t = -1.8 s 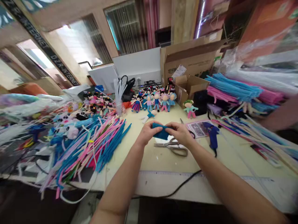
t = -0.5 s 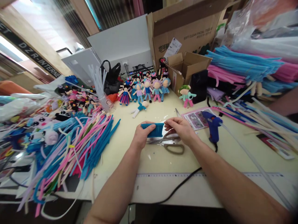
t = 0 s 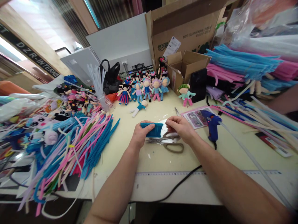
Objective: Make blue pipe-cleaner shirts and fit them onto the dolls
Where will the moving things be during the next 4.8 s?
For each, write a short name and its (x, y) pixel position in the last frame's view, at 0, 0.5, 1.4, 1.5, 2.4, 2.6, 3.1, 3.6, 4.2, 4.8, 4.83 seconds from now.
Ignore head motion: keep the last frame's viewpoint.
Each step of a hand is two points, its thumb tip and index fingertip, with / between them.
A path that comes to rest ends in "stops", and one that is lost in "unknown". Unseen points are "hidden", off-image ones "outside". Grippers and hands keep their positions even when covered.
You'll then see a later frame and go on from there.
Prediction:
blue pipe-cleaner shirt piece: (153, 129) (153, 129) (159, 132) (158, 132) (160, 123) (157, 125) (155, 124) (156, 123) (156, 122) (160, 120) (160, 119)
left hand: (155, 125)/(153, 125) (155, 125)/(153, 124) (163, 132)/(165, 133) (163, 132)/(166, 131) (155, 131)/(157, 115) (155, 124)/(153, 119) (151, 120)/(151, 125) (152, 121)/(154, 125) (154, 124)/(154, 123) (159, 129)/(161, 125) (157, 128)/(157, 123)
right hand: (165, 121)/(167, 124) (163, 123)/(166, 126) (161, 126)/(160, 129) (160, 127)/(159, 128) (163, 125)/(160, 120) (161, 125)/(158, 123) (158, 130)/(160, 129) (160, 126)/(163, 128) (160, 126)/(162, 125) (163, 124)/(165, 119) (163, 124)/(165, 119)

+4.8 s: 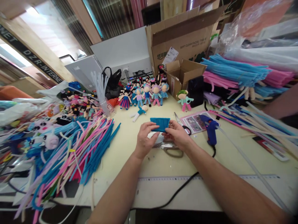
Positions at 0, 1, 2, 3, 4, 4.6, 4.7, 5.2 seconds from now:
blue pipe-cleaner shirt piece: (160, 124) (156, 127) (156, 127) (155, 127) (155, 129) (159, 129) (160, 128) (158, 132)
left hand: (157, 132)/(158, 127) (157, 134)/(159, 134) (161, 135)/(159, 132) (161, 135)/(160, 132) (162, 135)/(160, 130) (162, 135)/(160, 130) (161, 135)/(159, 130) (155, 130)/(155, 130)
right hand: (163, 129)/(165, 124) (164, 126)/(165, 124) (165, 128)/(164, 127) (166, 128)/(163, 126) (163, 130)/(161, 128) (162, 127)/(163, 128) (163, 127)/(164, 128) (161, 127)/(162, 131)

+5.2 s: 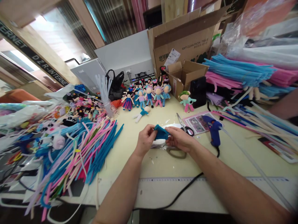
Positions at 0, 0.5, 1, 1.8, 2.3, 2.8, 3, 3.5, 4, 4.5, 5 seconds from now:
left hand: (158, 131)/(157, 131) (160, 132)/(160, 129) (159, 131)/(160, 129) (160, 131)/(160, 126) (160, 131)/(160, 124) (161, 132)/(160, 123) (164, 133)/(162, 126) (161, 132)/(161, 126) (159, 131)/(158, 132) (163, 134)/(162, 137) (162, 132)/(162, 136)
right hand: (164, 128)/(165, 132) (165, 129)/(166, 130) (165, 125)/(167, 131) (162, 132)/(164, 132) (163, 135)/(166, 136) (164, 135)/(165, 133) (165, 134)/(165, 133) (163, 131)/(163, 129) (164, 134)/(162, 130) (164, 138)/(161, 136) (164, 136)/(161, 132)

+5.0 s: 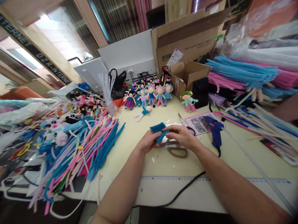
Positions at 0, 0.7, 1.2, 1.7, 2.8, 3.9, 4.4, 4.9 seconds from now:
blue pipe-cleaner shirt piece: (159, 131) (160, 132) (163, 135) (163, 136) (163, 133) (167, 134) (164, 131) (162, 131)
left hand: (163, 131)/(163, 135) (164, 133)/(162, 130) (165, 134)/(163, 132) (164, 134)/(165, 131) (160, 132)/(164, 127) (166, 132)/(165, 131) (163, 130)/(162, 129) (161, 129)/(160, 127)
right hand: (165, 135)/(163, 131) (166, 133)/(167, 134) (166, 132)/(167, 131) (167, 133)/(167, 133) (169, 125)/(167, 127) (169, 128)/(168, 128) (170, 126)/(167, 122) (168, 134)/(167, 131)

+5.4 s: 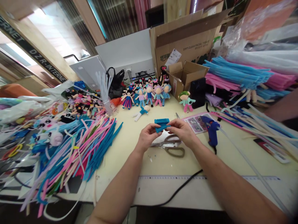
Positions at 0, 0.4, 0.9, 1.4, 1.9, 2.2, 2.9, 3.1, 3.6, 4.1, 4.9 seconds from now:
blue pipe-cleaner shirt piece: (162, 124) (161, 124) (160, 124) (161, 124) (161, 124) (161, 124) (161, 126) (161, 126) (162, 127) (163, 129) (162, 134)
left hand: (163, 133)/(160, 128) (161, 132)/(159, 127) (160, 129)/(158, 129) (160, 129)/(157, 127) (159, 129)/(157, 131) (159, 130)/(157, 130) (160, 131)/(156, 132) (161, 130)/(155, 131) (162, 130)/(156, 124) (165, 132)/(163, 133) (162, 133)/(161, 133)
right hand: (167, 128)/(168, 126) (166, 128)/(167, 126) (165, 128)/(167, 128) (166, 127)/(168, 128) (166, 127)/(169, 129) (166, 127)/(167, 128) (167, 127)/(170, 129) (167, 128)/(170, 125) (166, 126)/(166, 121) (165, 127)/(169, 130) (164, 132)/(165, 133)

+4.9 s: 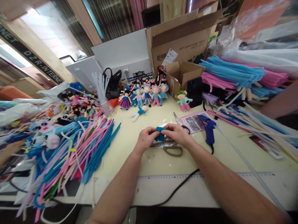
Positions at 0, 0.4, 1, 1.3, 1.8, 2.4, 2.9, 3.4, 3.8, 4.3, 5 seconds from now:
blue pipe-cleaner shirt piece: (160, 134) (160, 135) (160, 140) (160, 133) (162, 128) (162, 129) (166, 132) (164, 133) (165, 137) stops
right hand: (161, 132)/(162, 133) (162, 130)/(163, 132) (159, 134)/(163, 135) (159, 137)/(160, 135) (162, 134)/(162, 134) (162, 135)/(161, 128) (165, 124)/(165, 125) (163, 128)/(165, 129) (162, 130)/(164, 132) (160, 131)/(163, 132) (161, 135)/(161, 132)

